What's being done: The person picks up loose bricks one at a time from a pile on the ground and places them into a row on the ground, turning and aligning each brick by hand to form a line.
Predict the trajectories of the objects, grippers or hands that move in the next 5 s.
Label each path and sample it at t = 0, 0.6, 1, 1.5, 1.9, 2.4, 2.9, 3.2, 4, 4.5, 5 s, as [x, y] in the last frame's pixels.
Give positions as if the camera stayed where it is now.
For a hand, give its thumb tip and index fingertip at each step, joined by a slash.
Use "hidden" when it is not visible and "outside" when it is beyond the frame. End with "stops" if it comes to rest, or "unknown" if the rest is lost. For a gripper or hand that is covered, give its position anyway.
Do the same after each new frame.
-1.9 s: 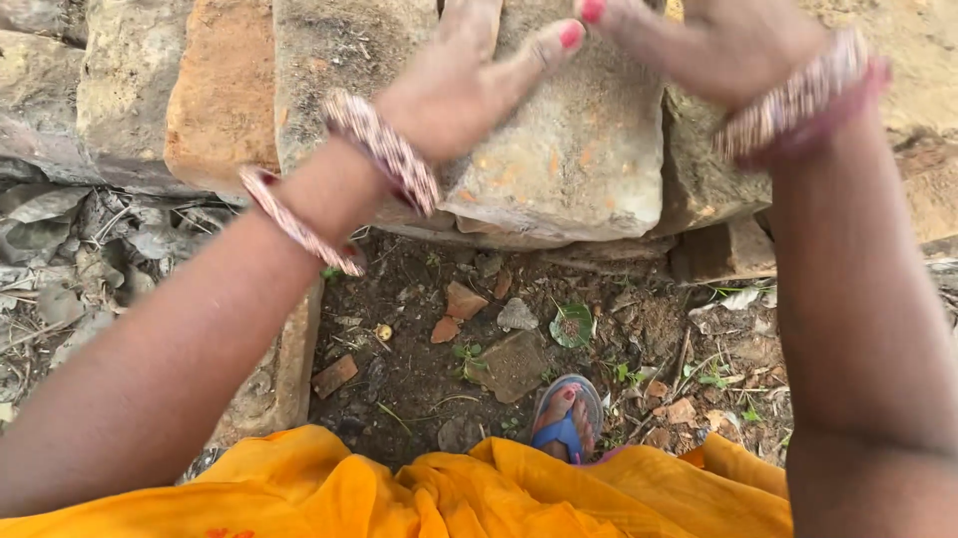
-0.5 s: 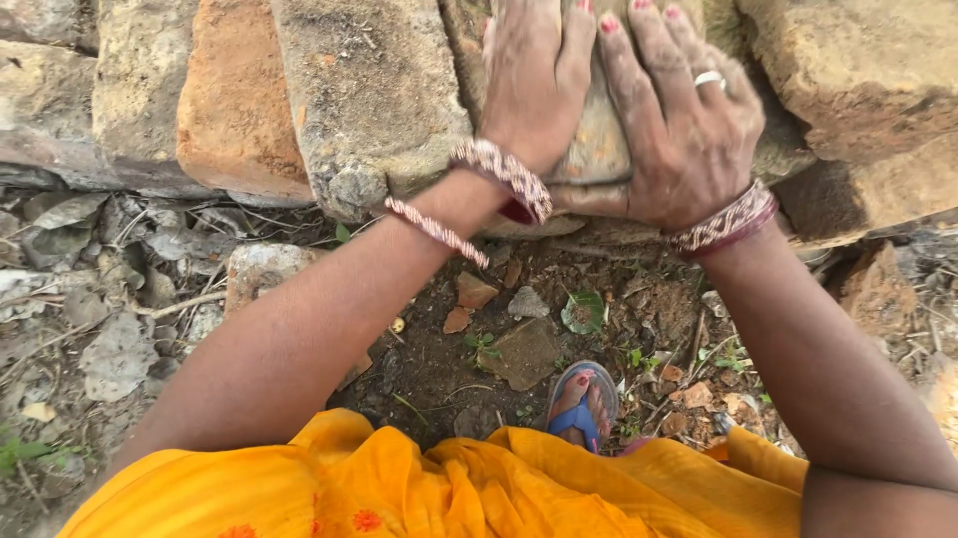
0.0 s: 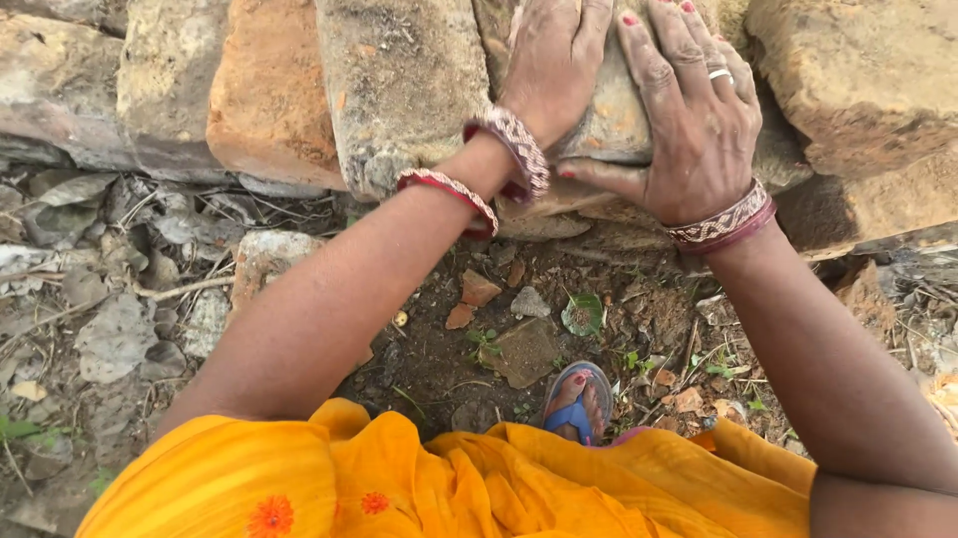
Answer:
pale brick with stamped letters and a whitish end: [269, 276] [269, 276] [251, 338] [267, 334] [303, 353] [295, 355] [262, 360] [259, 336] [220, 323] [253, 334] [111, 118]
large beige brick with orange flecks: [606, 82] [625, 28] stops
left hand: outside [207, 99]/[195, 85] [211, 278]/[206, 290] [267, 315]/[233, 282] [336, 393]/[309, 314] [300, 417]/[261, 322] [247, 416]/[270, 309] [236, 356]/[290, 292] [219, 383]/[151, 326] [160, 347]/[129, 320] [78, 102]/[45, 67]
right hand: [566, 172]/[641, 22] [404, 335]/[391, 292] [297, 293]/[305, 235] [330, 287]/[342, 252] [320, 306]/[330, 232] [330, 353]/[321, 273] [317, 403]/[279, 304] [286, 388]/[296, 289] [278, 376]/[278, 283] [286, 364]/[306, 281] [32, 113]/[135, 31]

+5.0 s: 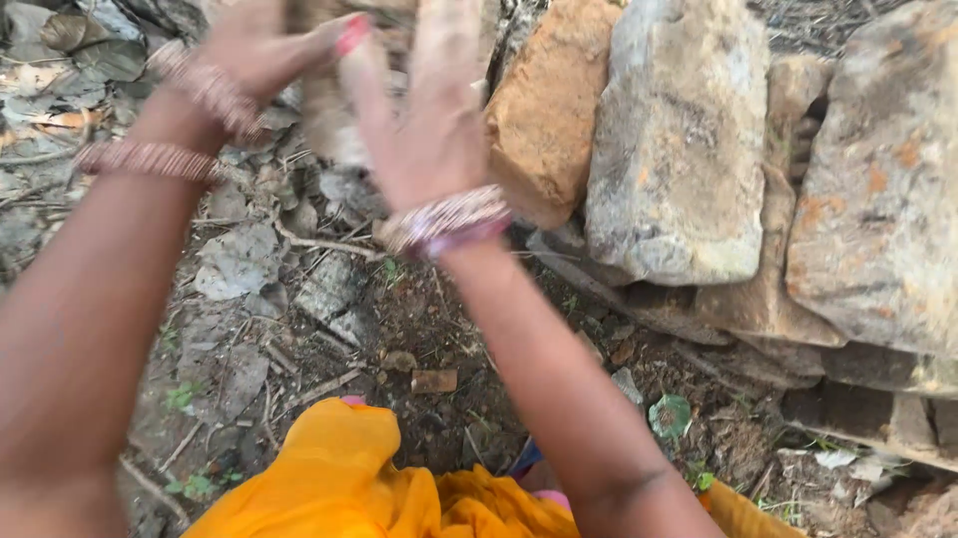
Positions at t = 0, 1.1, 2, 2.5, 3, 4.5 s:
pale brick with stamped letters and a whitish end: [374, 75] outside [469, 16] stops
large beige brick with orange flecks: [886, 187] [886, 187] [911, 175] [926, 179] [916, 173] [886, 199]
left hand: [352, 49]/[329, 3] outside outside/[858, 73] outside/[891, 69] outside/[920, 42] [906, 187]/[838, 129]
right hand: [346, 56]/[445, 9] outside outside outside outside outside

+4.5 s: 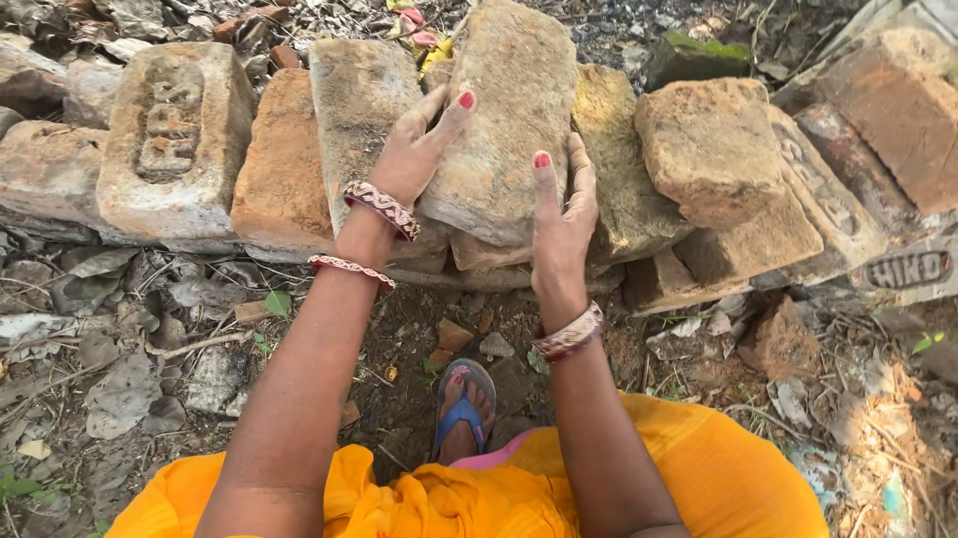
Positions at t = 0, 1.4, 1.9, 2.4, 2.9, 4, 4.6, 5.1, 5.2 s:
large beige brick with orange flecks: [501, 120] [302, 113] [93, 99] [123, 125] [148, 131] [171, 133] stops
rough whitish-grey brick: [364, 127] [364, 127] [364, 127] [364, 127] [342, 118] [313, 129] stops
tan brick stamped HIND: [486, 251] [486, 251] [486, 251] [486, 251] [486, 251] [493, 172] [467, 169] [429, 146] [434, 150]
left hand: [469, 110]/[451, 89] [286, 79]/[245, 15] [113, 113]/[79, 127] [133, 134]/[59, 101] [145, 114]/[89, 73] [497, 275]/[427, 214] [480, 254]/[432, 176] [445, 231]/[460, 192] [450, 226]/[458, 186]
right hand: [547, 156]/[579, 136] [384, 114]/[432, 70] [59, 174]/[138, 82] [338, 156]/[393, 109] [293, 168]/[319, 140] [491, 112]/[531, 57] [490, 151]/[500, 135] [459, 130]/[488, 106] [506, 97]/[533, 83]

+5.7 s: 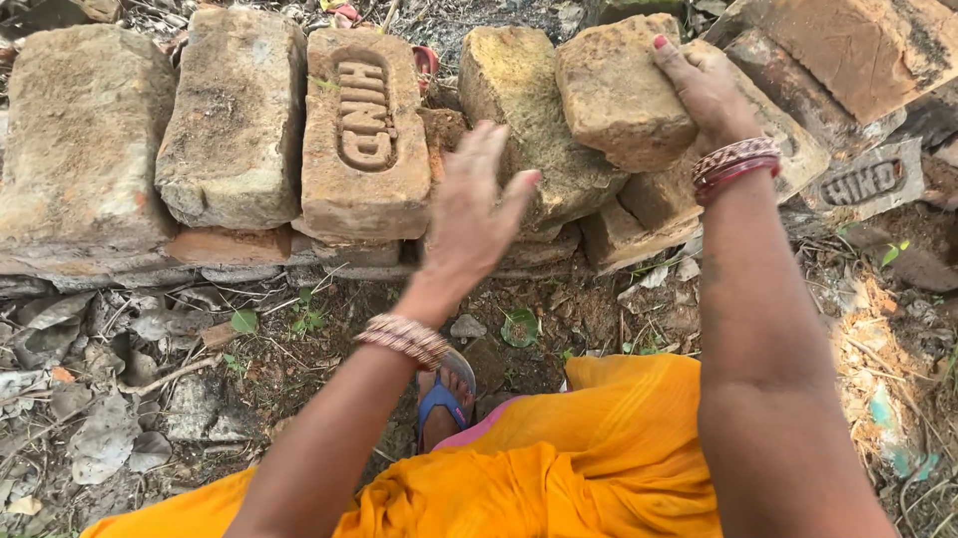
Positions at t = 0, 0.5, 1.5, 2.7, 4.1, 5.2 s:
broken tan half brick: [626, 90] [625, 97] [277, 75] [293, 96] stops
mossy yellow-green brick: [531, 127] [531, 127] [531, 127] [517, 120] [494, 141] [489, 138]
left hand: [537, 176]/[500, 124] [629, 129]/[551, 78] [241, 61]/[186, 46] [538, 200]/[487, 177] [489, 223]/[442, 218] [479, 235]/[428, 219]
right hand: [662, 48]/[669, 64] [655, 65]/[651, 75] [257, 65]/outside [580, 162]/[632, 160] [527, 135]/[527, 135] [510, 133]/[504, 140]

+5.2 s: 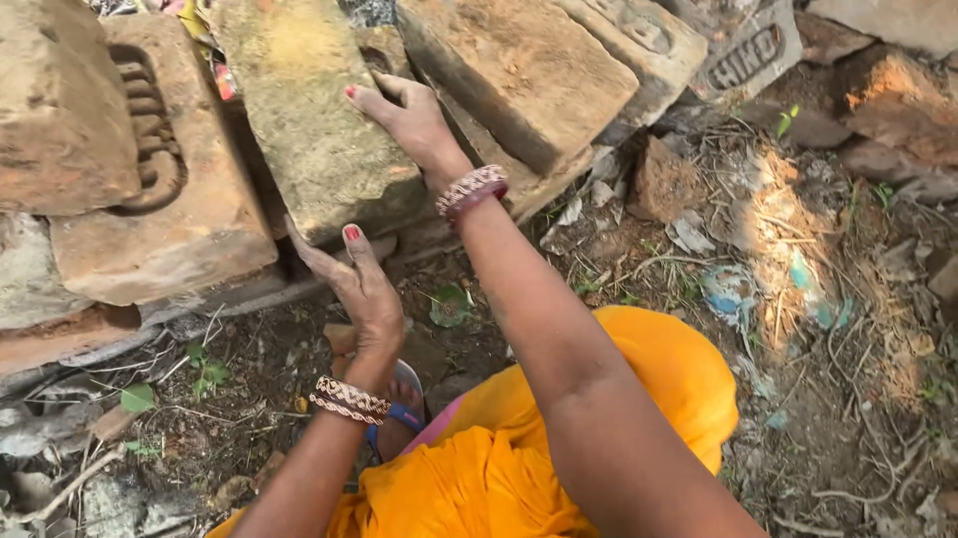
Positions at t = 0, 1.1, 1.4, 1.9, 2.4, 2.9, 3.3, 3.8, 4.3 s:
plain orange-tan brick: [516, 72] [500, 33] [486, 39] [468, 52] [461, 48] [456, 65] [470, 61] [444, 48] [425, 57]
beige brick stamped RPS: [641, 42] [641, 42] [641, 42] [641, 42] [641, 42] [641, 42] [641, 42] [641, 42] [583, 19]
left hand: [353, 233]/[290, 225] [549, 130]/[491, 121] [552, 133]/[497, 129] [536, 178]/[455, 163] [534, 199]/[452, 174] [538, 206]/[456, 167] [518, 204]/[457, 160] [529, 201]/[461, 153] [531, 126]/[494, 51]
right hand: [353, 93]/[352, 102] outside outside/[590, 37] [538, 32]/[538, 53] [491, 73]/outside [517, 45]/[529, 46] [630, 43]/[569, 49] [572, 24]/[548, 61] [666, 24]/[693, 37]

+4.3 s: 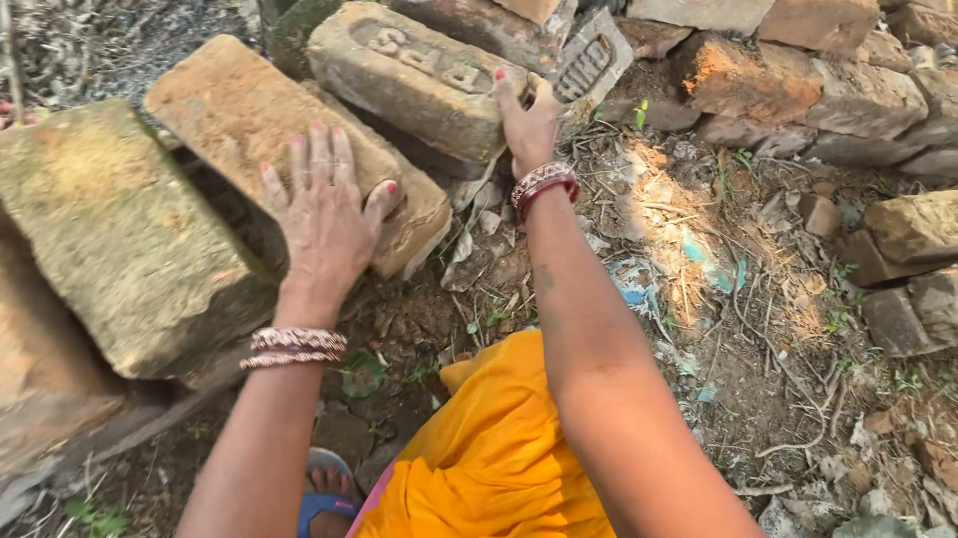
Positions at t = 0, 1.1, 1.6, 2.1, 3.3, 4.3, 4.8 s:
left hand: [391, 185]/[335, 125] [404, 182]/[347, 120] [397, 183]/[342, 123] [377, 190]/[335, 135] [365, 215]/[319, 167] [379, 190]/[337, 144] [400, 195]/[354, 152]
right hand: [497, 68]/[529, 72] [463, 90]/[535, 105] [459, 97]/[527, 108] [444, 79]/[528, 76] [451, 90]/[525, 126] [495, 87]/[529, 106] [509, 82]/[532, 93]

